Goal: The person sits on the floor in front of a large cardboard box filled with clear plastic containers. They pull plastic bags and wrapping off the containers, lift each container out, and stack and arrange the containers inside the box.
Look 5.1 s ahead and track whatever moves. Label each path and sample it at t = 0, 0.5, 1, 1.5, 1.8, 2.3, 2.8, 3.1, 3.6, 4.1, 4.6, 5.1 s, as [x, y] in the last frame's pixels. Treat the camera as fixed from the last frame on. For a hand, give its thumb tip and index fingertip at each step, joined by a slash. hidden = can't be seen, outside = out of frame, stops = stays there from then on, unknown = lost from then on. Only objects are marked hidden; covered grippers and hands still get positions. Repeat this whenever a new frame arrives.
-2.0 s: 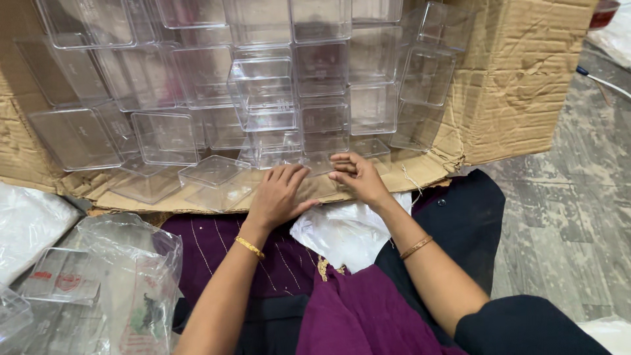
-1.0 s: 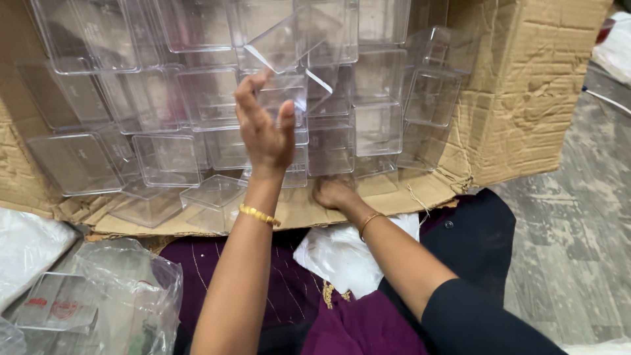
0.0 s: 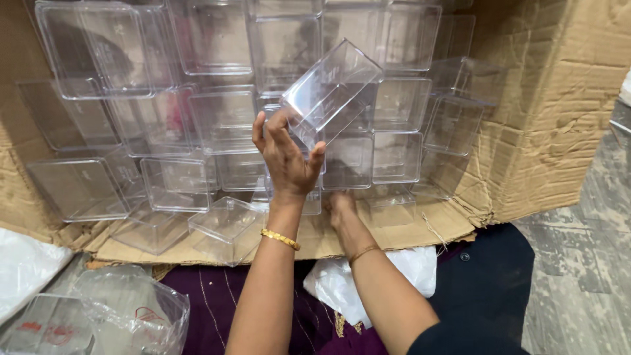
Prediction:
clear plastic container: [331, 94] [328, 95] [321, 107] [327, 107] [325, 110] [293, 105] [292, 139] [331, 205] [366, 244] [381, 265] [387, 269] [390, 264]
clear plastic lid: hidden hidden hidden hidden hidden [340, 211] [350, 238] [477, 195] [426, 266] [450, 290] [427, 274] [423, 262]
left hand: [326, 145]/[289, 114] [328, 147]/[293, 117] [322, 148]/[292, 118] [325, 140]/[296, 112] [322, 137]/[292, 109] [298, 157]/[271, 131] [306, 189]/[263, 159] [342, 245]/[302, 214] [358, 251]/[351, 220] [374, 271]/[366, 215] [375, 264]/[375, 221] [379, 240]/[373, 216]
right hand: [335, 166]/[328, 172] [335, 187]/[334, 177] [337, 194]/[340, 176] [335, 191]/[337, 175] [329, 199]/[340, 179] [334, 201]/[336, 195] [381, 230]/[376, 228] [461, 222]/[468, 209] [409, 309]/[425, 251] [427, 344]/[482, 243] [411, 341]/[439, 240] [407, 329]/[427, 228]

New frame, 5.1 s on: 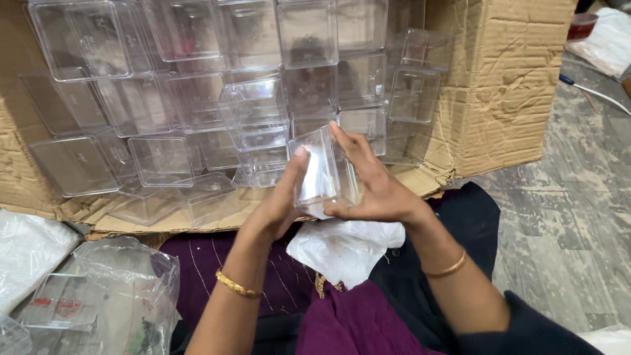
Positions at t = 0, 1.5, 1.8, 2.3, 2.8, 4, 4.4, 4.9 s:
clear plastic container: [317, 173] [285, 195] stops
clear plastic container: [426, 49] [426, 49] [426, 48] [425, 45] [425, 29] [417, 91] [419, 99] [419, 99]
clear plastic container: [263, 153] [263, 153] [263, 153] [263, 153] [263, 153] [202, 162] [195, 165] [187, 168]
left hand: [300, 146]/[311, 143] [284, 144]/[257, 107] [271, 154]/[253, 116] [285, 154]/[270, 115] [275, 157]/[257, 113] [232, 143]/[221, 110] [261, 142]/[249, 103] [273, 150]/[258, 114]
right hand: [327, 218]/[332, 124] [272, 200]/[284, 148] [367, 113]/[373, 55] [413, 79]/[425, 36] [414, 51]/[430, 9] [381, 131]/[404, 87] [391, 143]/[416, 115] [396, 152]/[414, 132]

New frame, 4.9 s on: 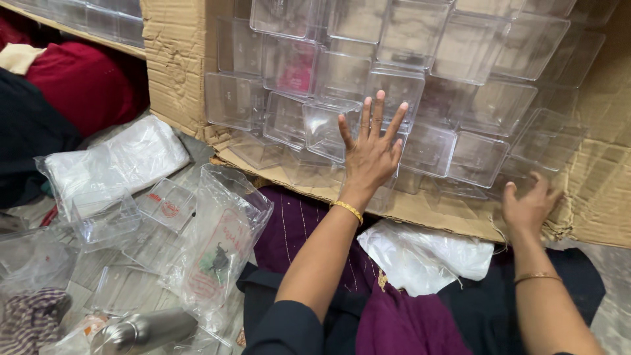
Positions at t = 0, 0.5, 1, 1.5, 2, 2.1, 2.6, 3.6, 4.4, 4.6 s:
clear plastic container: [547, 140] [547, 140] [547, 140] [556, 129] [559, 136] [562, 133] [447, 160] [424, 200] stops
clear plastic container: hidden hidden hidden hidden hidden hidden hidden [543, 179] [545, 175] [513, 126]
clear plastic container: [332, 130] [328, 140] [329, 141] [339, 140] [335, 141] [335, 140] [342, 144] [343, 137] [338, 134] [338, 137]
left hand: [400, 140]/[404, 105] [392, 149]/[403, 113] [392, 151]/[404, 114] [395, 149]/[408, 112] [392, 151]/[408, 112] [393, 151]/[409, 112] [412, 148]/[407, 114] [433, 153]/[434, 119] [433, 147]/[431, 111] [432, 149]/[429, 114]
right hand: [507, 185]/[534, 171] [492, 197]/[524, 180] [493, 200]/[522, 183] [522, 149]/[582, 112] [530, 143]/[579, 107] [540, 142]/[590, 113] [455, 158]/[473, 130] [522, 194]/[540, 158] [539, 195]/[564, 143] [511, 154]/[549, 99]

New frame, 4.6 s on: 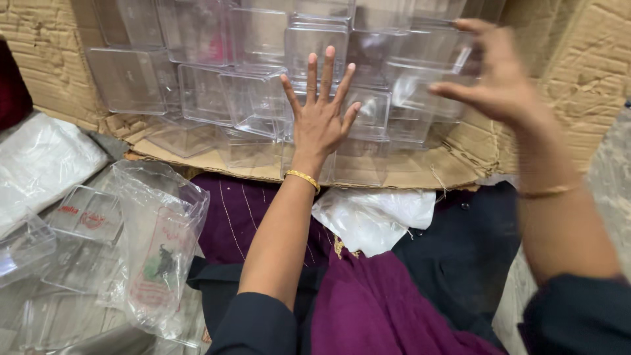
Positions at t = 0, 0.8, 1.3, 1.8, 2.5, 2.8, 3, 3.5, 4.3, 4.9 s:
clear plastic container: [434, 67] [370, 95] stops
clear plastic container: [256, 103] [244, 105] [247, 103] [250, 103] [223, 125] stops
bunch of white plastic bags: [377, 213] [377, 213] [377, 213] [384, 212] [407, 207] [427, 199] [427, 193] [428, 188] outside [336, 165]
left hand: [360, 102]/[352, 65] [351, 105]/[349, 69] [351, 110]/[360, 65] [352, 101]/[362, 56] [451, 192]/[452, 163] [441, 175]/[438, 162] [442, 161]/[435, 151] [456, 199]/[434, 195] [408, 123]/[432, 159] [318, 116]/[328, 105]
right hand: [434, 96]/[463, 34] [404, 122]/[412, 93] [435, 179]/[434, 171] [432, 225]/[427, 209] [449, 191]/[449, 181] [455, 171]/[457, 165] [444, 175]/[450, 159] [452, 162]/[450, 157] outside [315, 258]/[299, 239]

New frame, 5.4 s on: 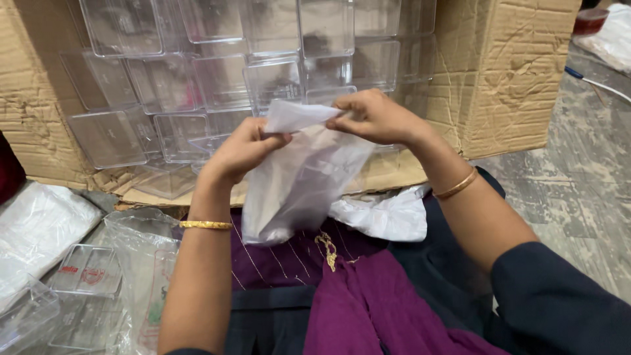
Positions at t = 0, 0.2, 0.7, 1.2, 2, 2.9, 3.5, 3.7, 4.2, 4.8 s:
clear plastic container: [330, 99] [330, 99] hidden hidden [322, 87] [423, 112] [419, 94] stops
bunch of white plastic bags: [301, 173] [306, 173] [296, 149] [277, 136] [279, 126] [324, 125] [322, 135] [325, 130] [308, 161] [301, 162]
thin clear plastic bag: hidden hidden hidden [293, 110] [319, 76] [425, 88] stops
thin clear plastic bag: hidden hidden hidden hidden hidden hidden hidden hidden [350, 125] [336, 109]
left hand: [292, 138]/[295, 142] [303, 121]/[306, 118] [274, 84]/[266, 91] [225, 63]/[238, 74] [285, 36]/[291, 50] [299, 26]/[328, 51] [330, 71]/[328, 71] [332, 70]/[320, 78] [311, 118]/[306, 123] [307, 65]/[302, 66]
right hand: [329, 127]/[325, 121] [327, 130]/[329, 132] [320, 95]/[317, 96] [303, 63]/[308, 94] [345, 39]/[326, 34] [421, 50]/[414, 74] [347, 75]/[343, 72] [356, 70]/[354, 71] [407, 93]/[395, 98] [368, 63]/[363, 64]

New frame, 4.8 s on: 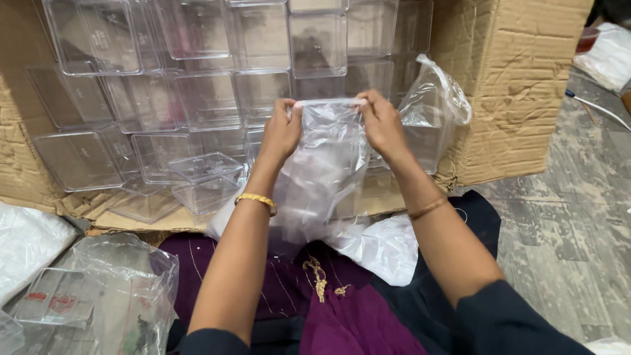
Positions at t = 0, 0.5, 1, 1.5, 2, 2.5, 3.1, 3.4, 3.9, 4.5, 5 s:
clear plastic container: hidden hidden hidden hidden hidden hidden hidden hidden [259, 220] [346, 250] [417, 116]
clear plastic container: [330, 168] [364, 141] [396, 114] [422, 93] [422, 93] [422, 93] [422, 93] [422, 93] [422, 93] [422, 93] hidden
bunch of white plastic bags: [291, 202] [309, 186] [310, 194] [317, 184] [314, 195] [305, 204] [227, 237] [220, 240] [233, 234] [241, 218] [269, 186]
thin clear plastic bag: [328, 148] [364, 128] [397, 98] [422, 66] stops
thin clear plastic bag: hidden hidden hidden hidden hidden [315, 169] [245, 246] [242, 249] [258, 199] [338, 225] [420, 99]
left hand: [299, 102]/[293, 101] [316, 66]/[315, 62] [305, 97]/[314, 97] [281, 80]/[316, 96] [302, 128]/[306, 125] [273, 126]/[285, 139] [191, 209]/[176, 208] [177, 211]/[176, 208] [215, 151]/[231, 154] [274, 130]/[271, 139] [225, 114]/[252, 121]
right hand: [363, 102]/[357, 102] [379, 87]/[349, 89] [422, 50]/[414, 32] [349, 107]/[349, 65] [338, 131]/[336, 125] [338, 142]/[334, 162] [254, 158]/[249, 155] [251, 167]/[229, 152] [281, 121]/[263, 124] [309, 152]/[288, 164] [415, 62]/[431, 61]

